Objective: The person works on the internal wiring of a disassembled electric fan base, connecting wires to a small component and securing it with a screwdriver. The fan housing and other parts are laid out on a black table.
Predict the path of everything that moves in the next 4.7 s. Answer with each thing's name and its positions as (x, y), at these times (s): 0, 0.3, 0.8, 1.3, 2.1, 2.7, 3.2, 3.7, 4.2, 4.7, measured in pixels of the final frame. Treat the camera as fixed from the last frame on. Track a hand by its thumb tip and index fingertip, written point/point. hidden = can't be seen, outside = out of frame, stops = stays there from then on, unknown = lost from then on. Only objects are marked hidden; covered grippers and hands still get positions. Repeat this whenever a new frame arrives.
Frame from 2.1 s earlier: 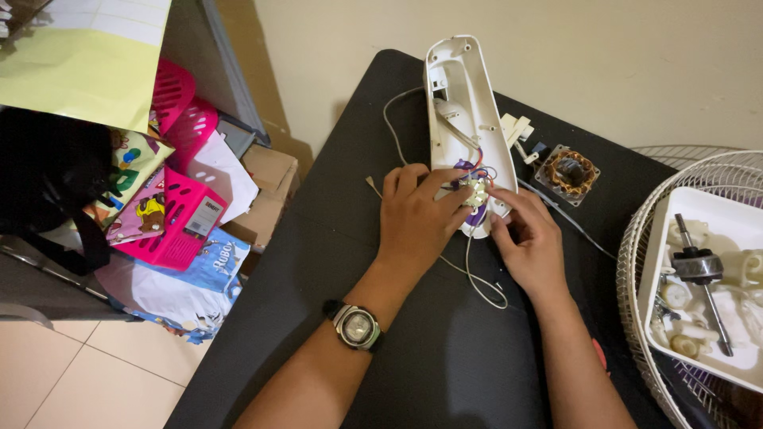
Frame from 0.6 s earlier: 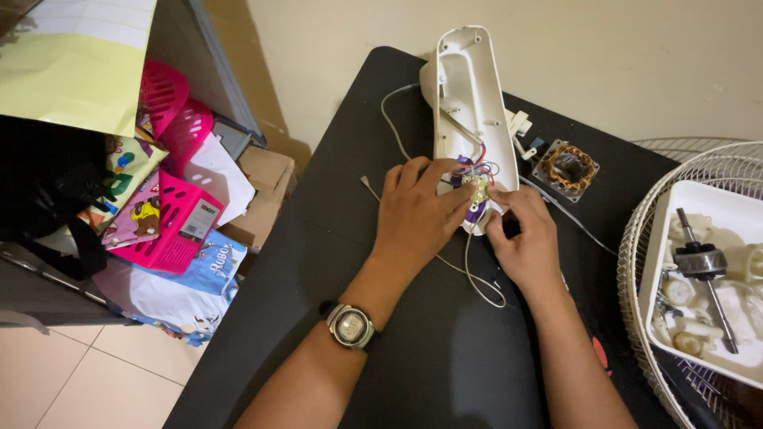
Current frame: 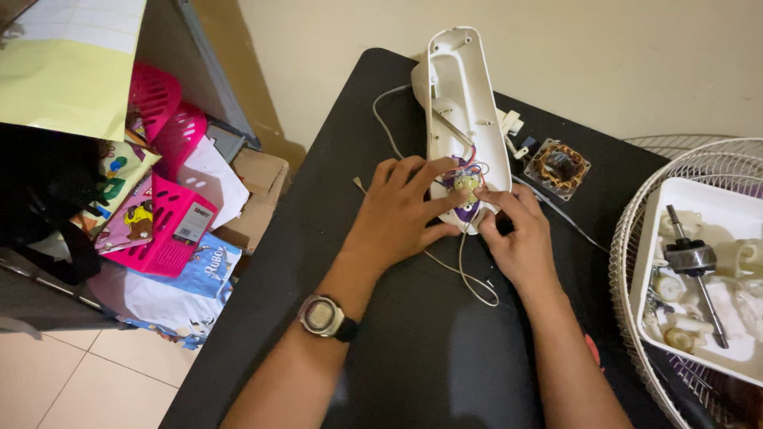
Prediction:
left hand: (455, 231)/(466, 195) (439, 215)/(465, 187) (436, 204)/(464, 187) (443, 204)/(467, 187) (443, 204)/(468, 186) (441, 201)/(464, 181) (443, 202)/(465, 180) stops

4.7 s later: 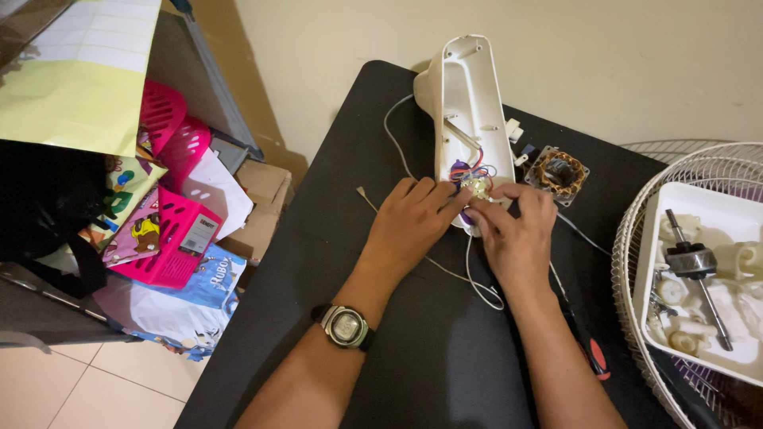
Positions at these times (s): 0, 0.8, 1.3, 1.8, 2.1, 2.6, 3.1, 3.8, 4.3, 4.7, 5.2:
right hand: (473, 215)/(477, 203) (492, 208)/(488, 199) (484, 210)/(480, 200) (480, 208)/(478, 199) (483, 207)/(480, 196) (478, 209)/(477, 197) (490, 207)/(487, 196) (485, 209)/(478, 200) (479, 209)/(481, 200) (478, 206)/(482, 200) (483, 212)/(480, 202)

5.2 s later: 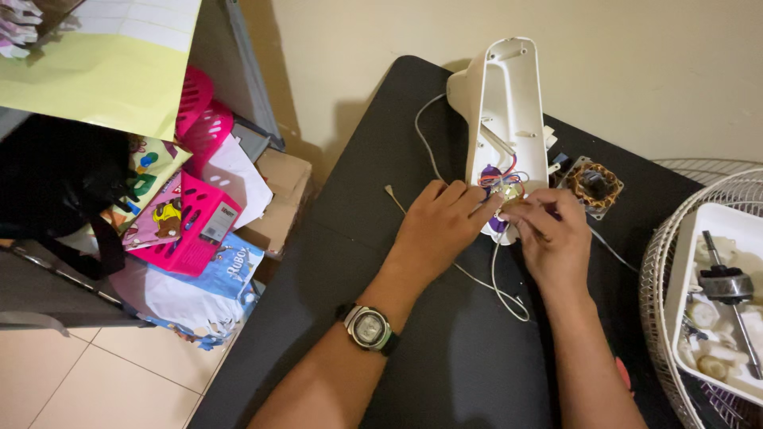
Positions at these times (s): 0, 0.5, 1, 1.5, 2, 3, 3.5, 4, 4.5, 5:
left hand: (478, 216)/(496, 194) (478, 217)/(498, 193) (478, 215)/(499, 191) (476, 212)/(503, 185) (477, 202)/(511, 174) (483, 208)/(499, 193) (479, 206)/(502, 184) (481, 204)/(496, 189) (482, 213)/(497, 197) (486, 218)/(501, 200)

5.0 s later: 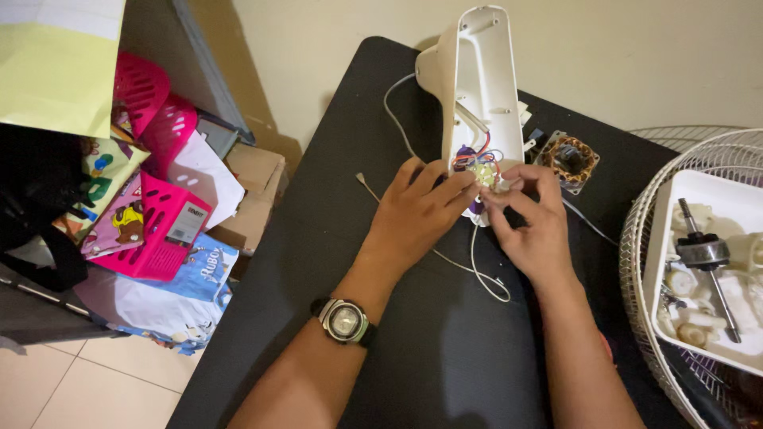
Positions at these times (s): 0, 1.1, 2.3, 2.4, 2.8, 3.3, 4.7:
red and black screwdriver: (601, 340) (554, 250) (512, 273) (512, 267) (629, 179) (604, 147) (573, 162)
right hand: (485, 201)/(487, 192) (544, 240)/(563, 213) (531, 230)/(526, 203) (535, 221)/(529, 199) (560, 179)/(550, 172) (531, 176)/(527, 172) (505, 186)/(514, 177)

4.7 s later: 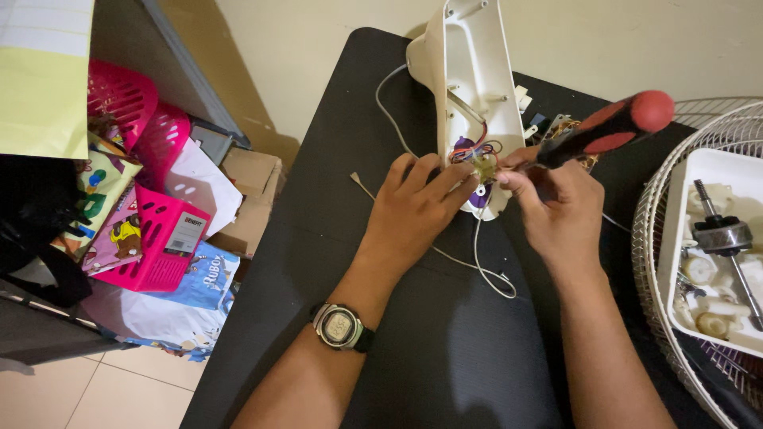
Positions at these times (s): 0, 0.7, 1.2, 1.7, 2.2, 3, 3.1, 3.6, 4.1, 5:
red and black screwdriver: (575, 144) (572, 155) (563, 165) (568, 158) (554, 151) (592, 137) (582, 140) (581, 147) (568, 170) (558, 177)
right hand: (504, 173)/(512, 164) (496, 177)/(500, 171) (490, 179)/(510, 177) (494, 177)/(494, 178) (494, 177)/(502, 170) (506, 166)/(524, 128) (528, 158)/(517, 132) (530, 166)/(536, 144) (526, 180)/(581, 105) (557, 183)/(609, 158)

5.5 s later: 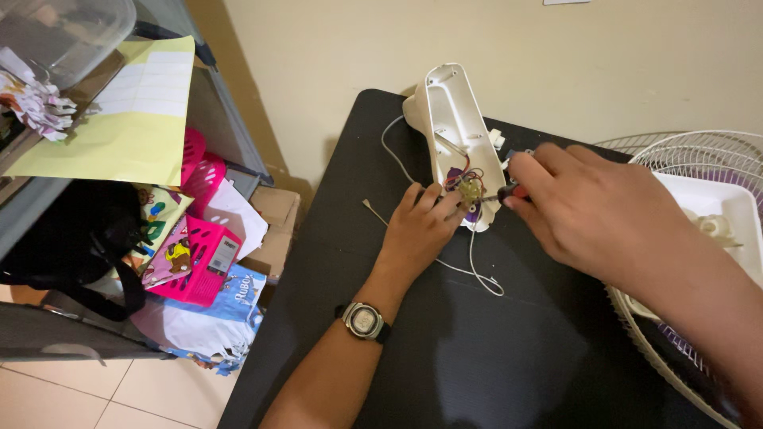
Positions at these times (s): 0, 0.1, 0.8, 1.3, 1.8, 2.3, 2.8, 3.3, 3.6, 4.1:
white plastic fan base housing: (459, 145) (459, 145) (461, 145) (470, 154) (481, 175) (483, 177) (483, 177) (483, 177) (483, 177) (475, 174)
small yellowish wired switch with pull cord: (470, 188) (470, 189) (492, 192) (492, 192) (492, 192) (492, 192) (492, 192) (492, 192) (492, 192) (499, 198)
red and black screwdriver: (509, 192) (511, 192) (548, 206) (562, 240) (589, 266) (586, 282) (581, 283) (577, 282) (576, 280) (579, 272)
left hand: (453, 216)/(466, 200) (454, 215)/(466, 198) (453, 216)/(463, 204) (469, 214)/(466, 213) (498, 233)/(500, 227) (515, 286)/(517, 273) (512, 273)/(508, 272) (492, 249)/(491, 247) (503, 227)/(514, 215) (513, 182)/(542, 158)
right hand: (508, 202)/(534, 180) (511, 206)/(545, 186) (553, 224)/(574, 205) (562, 257)/(575, 237) (588, 290)/(600, 266) (586, 306)/(598, 281) (583, 308)/(597, 283) (579, 307)/(591, 283) (579, 306)/(592, 282) (583, 295)/(596, 274)

